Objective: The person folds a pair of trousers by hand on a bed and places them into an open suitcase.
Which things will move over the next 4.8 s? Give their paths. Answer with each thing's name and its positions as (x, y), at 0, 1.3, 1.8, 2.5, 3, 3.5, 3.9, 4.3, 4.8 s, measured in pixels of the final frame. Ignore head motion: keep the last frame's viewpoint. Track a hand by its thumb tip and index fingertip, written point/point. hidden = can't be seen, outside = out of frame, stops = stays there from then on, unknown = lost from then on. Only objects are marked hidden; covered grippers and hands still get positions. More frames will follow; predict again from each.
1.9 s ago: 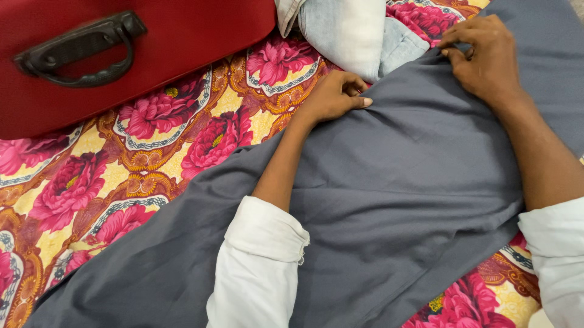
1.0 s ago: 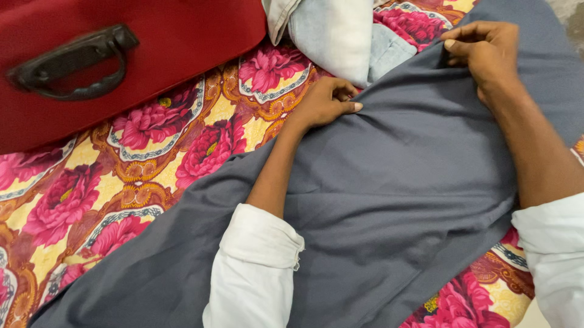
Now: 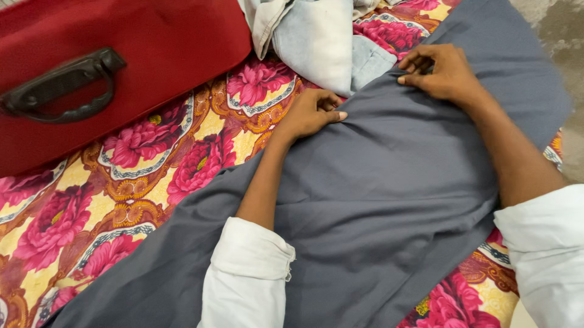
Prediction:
dark grey trousers: (339, 216) (341, 206) (341, 205) (342, 206) (343, 207) (342, 207) (341, 204) (348, 200) (375, 189)
left hand: (344, 118)/(340, 108) (340, 116)/(335, 105) (339, 115)/(335, 105) (340, 116)/(335, 106) (343, 117)/(338, 106) (342, 117)/(337, 106) (344, 111)/(339, 99) (375, 57)/(391, 23) (417, 60)/(415, 26)
right hand: (402, 80)/(405, 66) (562, 59)/(561, 35) (526, 90)/(525, 70) (473, 90)/(458, 77) (528, 20)/outside (490, 25)/(483, 27) (481, 59)/(480, 42) (485, 67)/(491, 52) (441, 87)/(466, 57)

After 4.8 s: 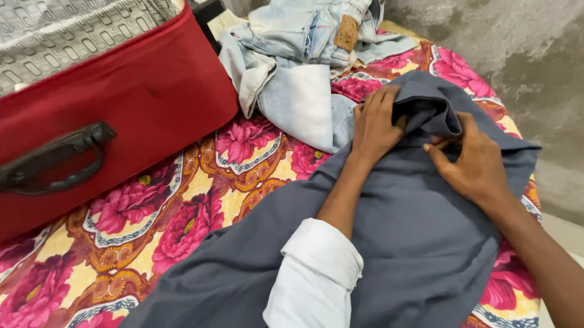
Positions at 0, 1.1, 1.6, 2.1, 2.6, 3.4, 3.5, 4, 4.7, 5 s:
left hand: (401, 120)/(396, 90) (415, 86)/(426, 68) (420, 92)/(427, 81) (403, 145)/(408, 116) (391, 69)/(399, 50) (417, 55)/(422, 35) (415, 56)/(418, 36) (406, 64)/(409, 47) (419, 65)/(419, 50) (423, 76)/(427, 63)
right hand: (427, 149)/(448, 121) (557, 117)/(555, 97) (480, 134)/(505, 106) (538, 123)/(535, 109) (570, 124)/outside (411, 136)/(404, 120) (418, 107)/(413, 92) (423, 116)/(399, 101) (534, 126)/(530, 93) (536, 132)/(539, 104)

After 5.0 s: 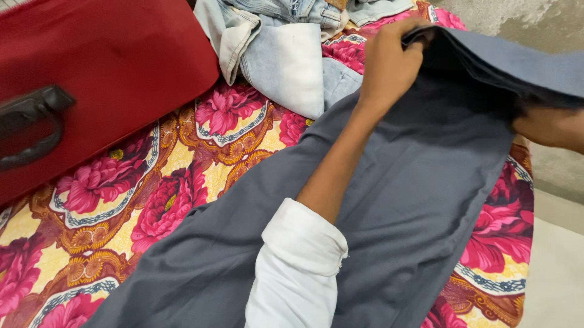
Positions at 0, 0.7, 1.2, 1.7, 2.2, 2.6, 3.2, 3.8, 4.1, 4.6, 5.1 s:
dark grey trousers: (358, 223) (353, 223) (352, 228) (349, 233) (352, 236) (353, 233) (352, 231) (356, 228) (356, 230) (357, 231) (350, 233)
left hand: (423, 37)/(428, 23) (423, 31)/(414, 29) (385, 107)/(403, 95) (358, 112)/(378, 99) (421, 105)/(420, 82) (417, 111)/(412, 87) (415, 109)/(409, 87) (417, 113)/(407, 84) (415, 113)/(405, 81) (406, 105)/(395, 75) (370, 118)/(370, 80)
right hand: (528, 101)/(533, 72) (543, 84)/(562, 62) (512, 148)/(500, 126) (527, 162)/(504, 144) (545, 101)/(523, 94) (549, 104)/(542, 100) (534, 110)/(531, 109) (515, 99)/(516, 86) (445, 111)/(451, 78) (470, 123)/(476, 90) (466, 123)/(474, 91)

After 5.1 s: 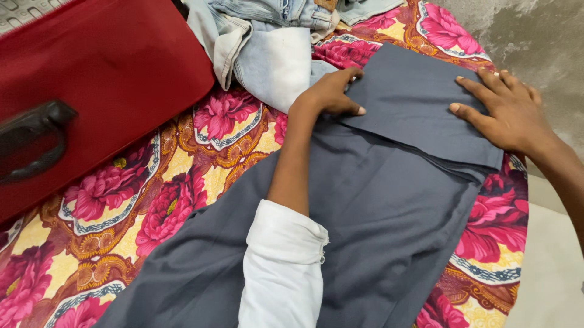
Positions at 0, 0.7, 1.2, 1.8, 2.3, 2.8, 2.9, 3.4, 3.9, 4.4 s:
dark grey trousers: (345, 228) (343, 228) (343, 228) (328, 250) (322, 269) (295, 281) (293, 289) (286, 288) (286, 288) (288, 276)
left hand: (360, 113)/(359, 74) (358, 101)/(361, 52) (345, 94)/(360, 53) (338, 103)/(356, 77) (330, 108)/(345, 84) (269, 148)/(275, 152) (268, 178)/(269, 171) (249, 195)/(250, 190) (298, 113)/(291, 107) (306, 107)/(304, 103)
right hand: (455, 112)/(462, 79) (506, 96)/(525, 76) (570, 44)/(577, 30) (441, 262)/(421, 240) (425, 270)/(399, 213) (433, 267)/(423, 210) (434, 265)/(425, 208) (438, 271)/(424, 223) (485, 219)/(469, 198) (493, 206)/(484, 199)

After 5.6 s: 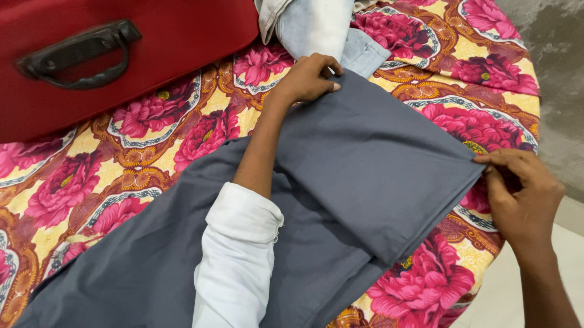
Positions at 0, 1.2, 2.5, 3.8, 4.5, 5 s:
dark grey trousers: (301, 210) (303, 213) (301, 211) (298, 215) (291, 218) (292, 218)
left hand: (336, 89)/(337, 73) (326, 84)/(328, 68) (341, 94)/(361, 75) (255, 144)/(260, 138) (231, 151)/(229, 143) (213, 158)/(215, 155)
right hand: (493, 168)/(485, 161) (443, 244)/(418, 224) (433, 221)/(430, 199) (374, 282)/(353, 262) (367, 301)/(343, 292) (332, 323)/(325, 317)

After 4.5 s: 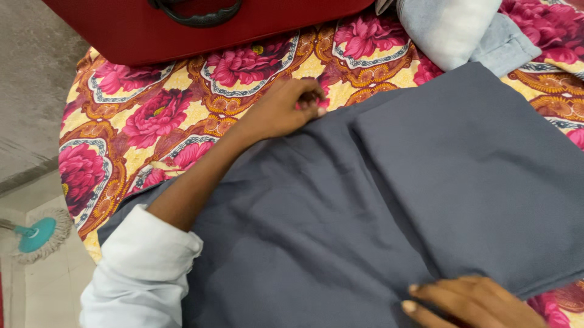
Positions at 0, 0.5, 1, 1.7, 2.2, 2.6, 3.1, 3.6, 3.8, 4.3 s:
dark grey trousers: (370, 202) (370, 202) (366, 204) (367, 205) (358, 193) (356, 194) (383, 177) (314, 217) (275, 223) (262, 221)
left hand: (323, 111)/(321, 101) (303, 113)/(305, 110) (296, 133)/(295, 123) (262, 133)/(270, 128) (403, 88)/(407, 68) (460, 85)/(448, 62) (478, 32)/(495, 15) (292, 48)/(306, 30) (234, 84)/(255, 71) (200, 136)/(218, 125)
right hand: (431, 317)/(408, 298) (379, 320)/(372, 311) (342, 327)/(327, 316) outside/(335, 315) outside (583, 204)/outside unknown

